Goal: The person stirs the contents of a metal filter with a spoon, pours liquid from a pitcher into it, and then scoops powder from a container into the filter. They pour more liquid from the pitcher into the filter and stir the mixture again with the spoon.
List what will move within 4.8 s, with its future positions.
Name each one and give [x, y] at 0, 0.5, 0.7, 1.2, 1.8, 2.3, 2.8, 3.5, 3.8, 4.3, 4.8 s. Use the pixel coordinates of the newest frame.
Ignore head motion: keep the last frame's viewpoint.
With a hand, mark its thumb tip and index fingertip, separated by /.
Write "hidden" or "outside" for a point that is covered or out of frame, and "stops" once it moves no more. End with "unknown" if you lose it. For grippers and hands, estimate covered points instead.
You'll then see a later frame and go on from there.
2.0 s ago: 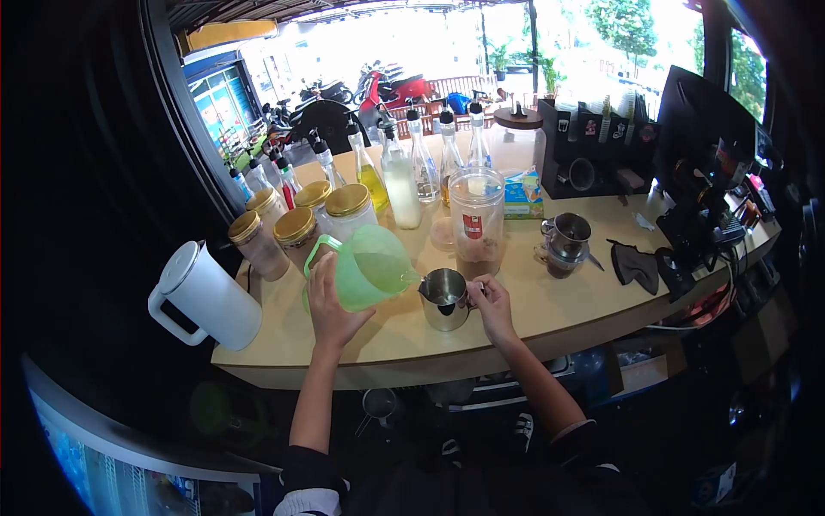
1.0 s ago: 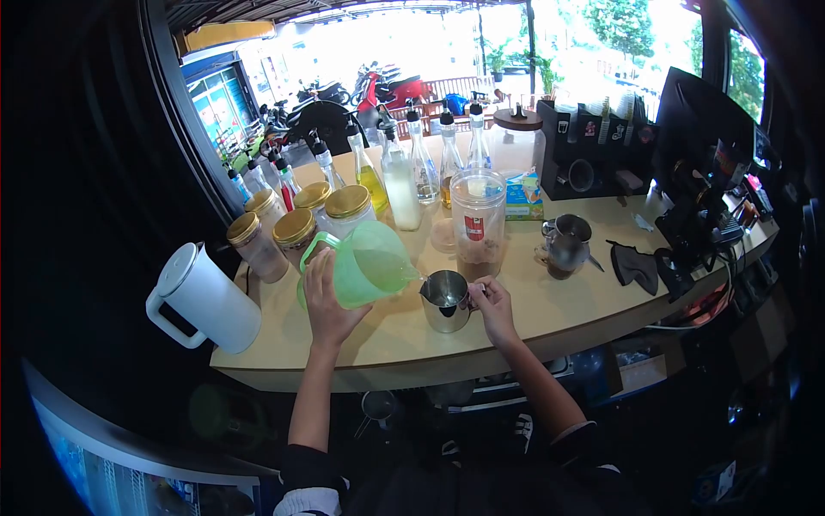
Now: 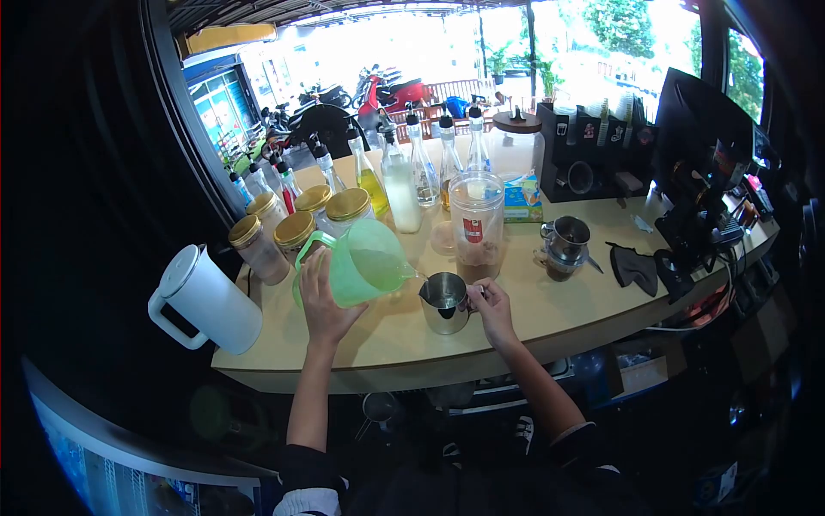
small steel pitcher: [445, 303] [445, 303] [445, 303] [445, 303] [444, 303] [444, 303] [444, 303] [498, 294] [582, 263] [624, 211] [609, 203]
right hand: [470, 284]/[469, 290] [469, 284]/[470, 290] [470, 283]/[469, 290] [470, 284]/[469, 290] [469, 284]/[468, 289] [469, 284]/[469, 290] [470, 284]/[471, 290] [527, 275]/[530, 279] [608, 244]/[610, 244] [637, 195]/[643, 198] [614, 186]/[622, 187]

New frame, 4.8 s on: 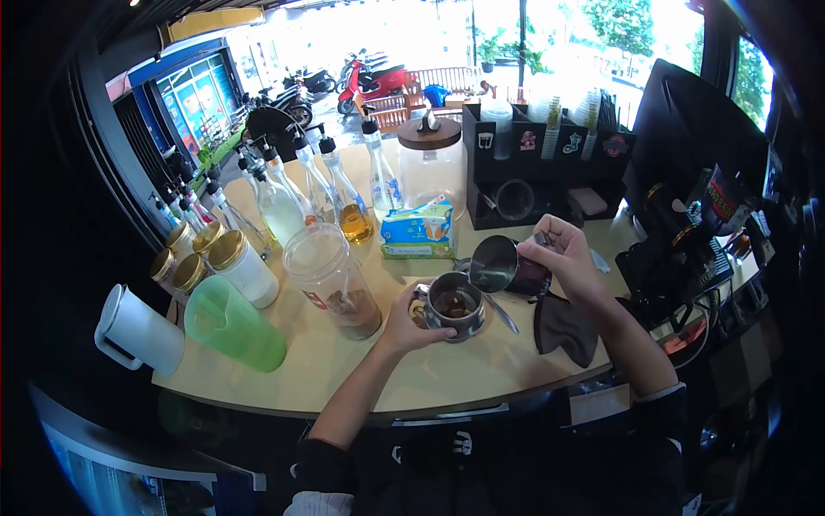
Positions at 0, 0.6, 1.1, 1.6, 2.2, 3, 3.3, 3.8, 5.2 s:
small steel pitcher: [508, 267] [483, 250] [488, 253] [484, 247] [488, 247] [515, 254] [509, 250] stops
metal spoon: [503, 313] [503, 313] [503, 313] [503, 313] [503, 313] [503, 313] [503, 313] [491, 301] [462, 300]
right hand: [520, 242]/[535, 243] [506, 245]/[524, 242] [503, 239]/[522, 238] [498, 232]/[517, 228] [504, 228]/[522, 225] [539, 238]/[547, 244] [539, 262]/[537, 252] [502, 318]/[499, 313] [478, 309]/[477, 300]

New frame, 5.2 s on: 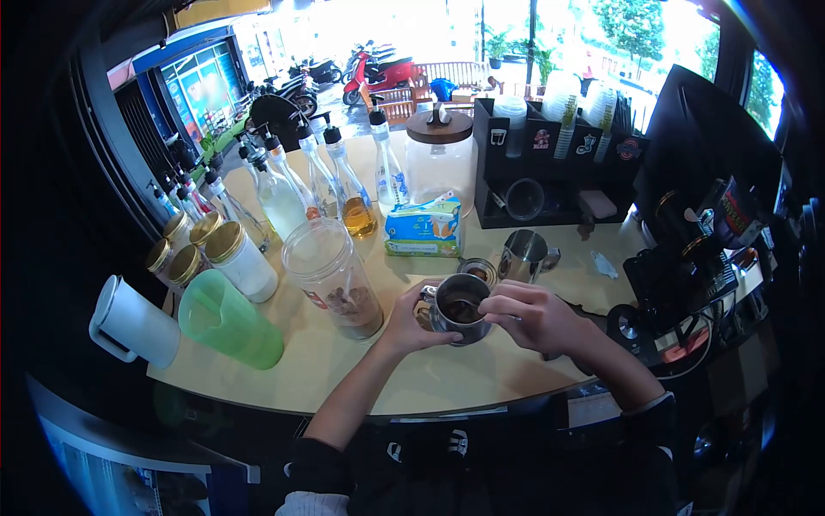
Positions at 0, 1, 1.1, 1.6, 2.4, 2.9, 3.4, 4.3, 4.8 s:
right hand: [488, 315]/[488, 306] [484, 312]/[485, 302] [484, 310]/[485, 300] [487, 301]/[486, 294] [483, 308]/[484, 301] [478, 313]/[481, 303] [474, 309]/[477, 304] [480, 306]/[486, 298] [472, 321]/[476, 309]

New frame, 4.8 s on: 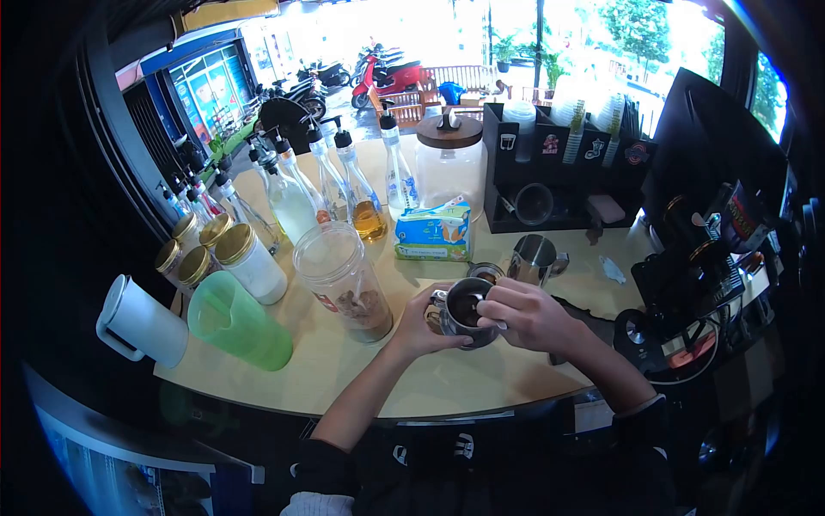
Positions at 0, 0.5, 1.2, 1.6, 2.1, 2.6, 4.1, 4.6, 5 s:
metal spoon: [477, 302] [483, 301] [495, 296] [489, 311] [487, 310] [490, 310] [489, 314] [487, 315] [491, 307]

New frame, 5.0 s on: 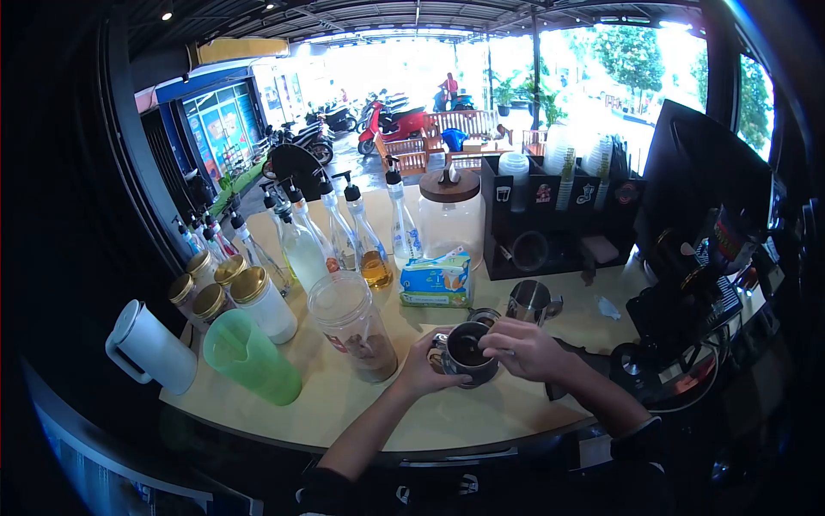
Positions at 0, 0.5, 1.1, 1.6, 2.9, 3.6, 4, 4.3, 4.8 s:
right hand: [484, 355]/[486, 346] [482, 353]/[488, 342] [483, 356]/[490, 346] [479, 356]/[482, 345] [481, 354]/[489, 345] [467, 365]/[475, 357] [484, 360]/[486, 349] [489, 356]/[487, 348] [495, 362]/[497, 349]

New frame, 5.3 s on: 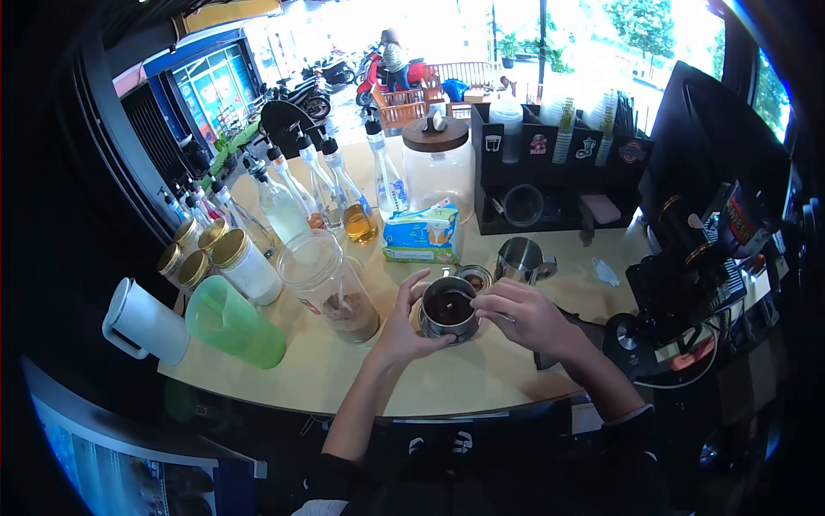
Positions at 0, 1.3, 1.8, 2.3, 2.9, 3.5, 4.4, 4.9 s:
right hand: [478, 319]/[475, 306] [469, 299]/[465, 295] [471, 298]/[467, 294] [470, 299]/[468, 294] [468, 296]/[464, 289] [467, 314]/[458, 299] [463, 311]/[459, 301] [465, 295]/[465, 291]

